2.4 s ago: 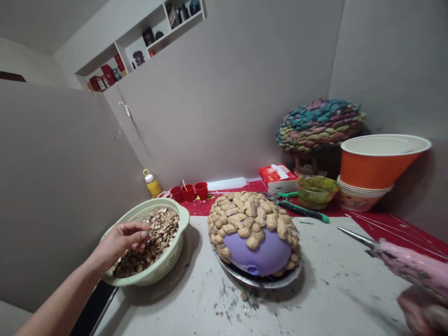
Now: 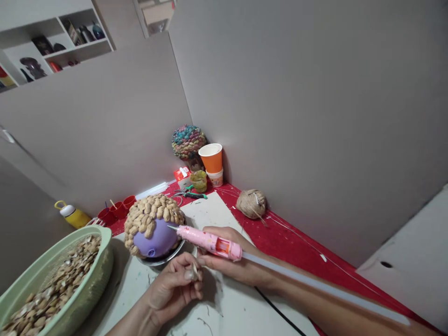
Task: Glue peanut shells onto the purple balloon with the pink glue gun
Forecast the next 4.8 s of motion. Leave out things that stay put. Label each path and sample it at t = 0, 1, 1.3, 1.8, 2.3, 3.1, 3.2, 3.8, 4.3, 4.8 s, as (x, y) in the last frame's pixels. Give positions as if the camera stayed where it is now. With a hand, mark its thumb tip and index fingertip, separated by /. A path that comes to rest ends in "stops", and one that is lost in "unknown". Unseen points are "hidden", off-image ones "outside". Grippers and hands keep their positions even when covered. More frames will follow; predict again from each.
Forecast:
pink glue gun: (209, 242) (212, 237) (212, 241) (210, 240) (202, 247) (203, 248) (204, 248) (225, 254) (220, 271) (219, 272)
peanut shell: (195, 272) (185, 264) (180, 261) (183, 262) (192, 270) (193, 269) (191, 267) (171, 252) stops
left hand: (195, 276)/(196, 269) (183, 261)/(185, 260) (179, 257)/(181, 256) (182, 258)/(184, 257) (191, 266)/(187, 265) (190, 266)/(189, 263) (190, 265)/(188, 263) (169, 251)/(166, 251) (168, 250)/(165, 248) (171, 249)/(163, 246)
right hand: (199, 261)/(207, 258) (197, 247)/(211, 251) (196, 250)/(215, 253) (197, 251)/(208, 253) (189, 263)/(194, 262) (190, 263)/(200, 262) (191, 262)/(199, 262) (202, 261)/(219, 265) (202, 280)/(220, 276) (201, 278)/(224, 276)

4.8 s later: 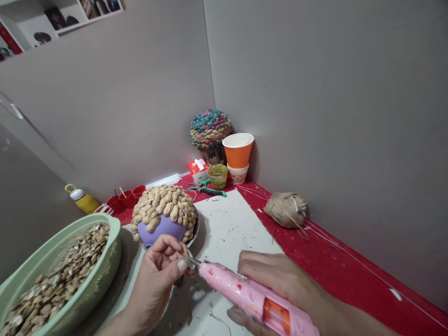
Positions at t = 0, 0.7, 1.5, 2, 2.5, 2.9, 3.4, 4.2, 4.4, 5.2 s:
pink glue gun: (253, 298) (253, 296) (252, 294) (252, 296) (252, 296) (251, 297) (251, 298) (250, 295) (249, 288) (247, 291)
left hand: (190, 260)/(179, 252) (190, 262)/(179, 251) (189, 262)/(178, 251) (188, 261)/(177, 250) (186, 259)/(176, 249) (184, 259)/(175, 248) (183, 254)/(174, 245) (182, 253)/(172, 246) (186, 259)/(174, 247) (186, 259)/(177, 248)
right hand: (228, 302)/(259, 303) (228, 299)/(259, 302) (226, 296)/(265, 311) (226, 291)/(259, 302) (230, 293)/(259, 305) (225, 293)/(261, 301) (229, 290)/(255, 308) (229, 297)/(257, 305) (229, 293)/(258, 300) (227, 294)/(250, 298)

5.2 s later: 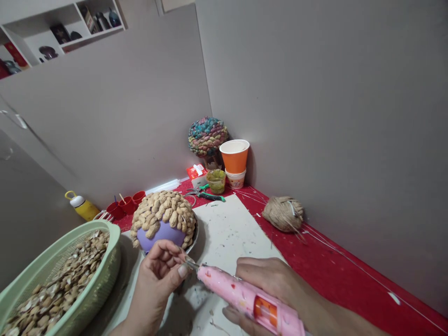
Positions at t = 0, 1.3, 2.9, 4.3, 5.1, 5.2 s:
pink glue gun: (246, 298) (247, 302) (198, 168) (171, 181) stops
peanut shell: (188, 264) (183, 256) (162, 235) (164, 227) stops
left hand: (186, 265)/(176, 254) (180, 258)/(170, 250) (165, 238)/(161, 236) (165, 235)/(165, 231) (164, 235)/(161, 226) (163, 235)/(162, 226)
right hand: (227, 301)/(250, 304) (226, 304)/(251, 309) (274, 219)/(230, 201) (166, 189)/(173, 193) stops

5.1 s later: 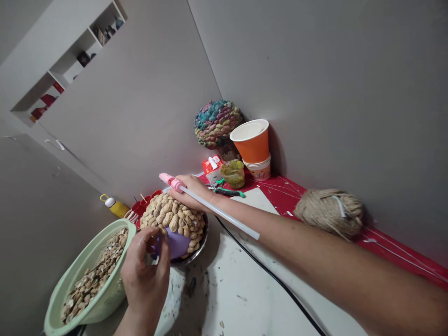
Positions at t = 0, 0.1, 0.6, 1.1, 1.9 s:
left hand: (164, 239)/(159, 230) (163, 239)/(160, 231) (166, 247)/(165, 234) (159, 247)/(156, 239) (161, 242)/(159, 238)

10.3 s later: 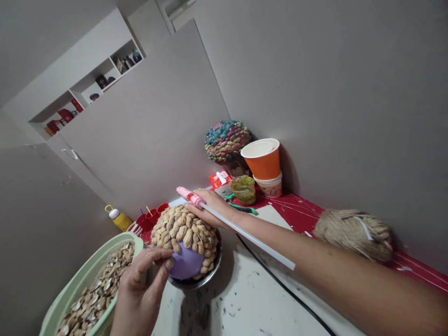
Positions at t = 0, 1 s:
left hand: (173, 262)/(174, 258) (167, 270)/(170, 261)

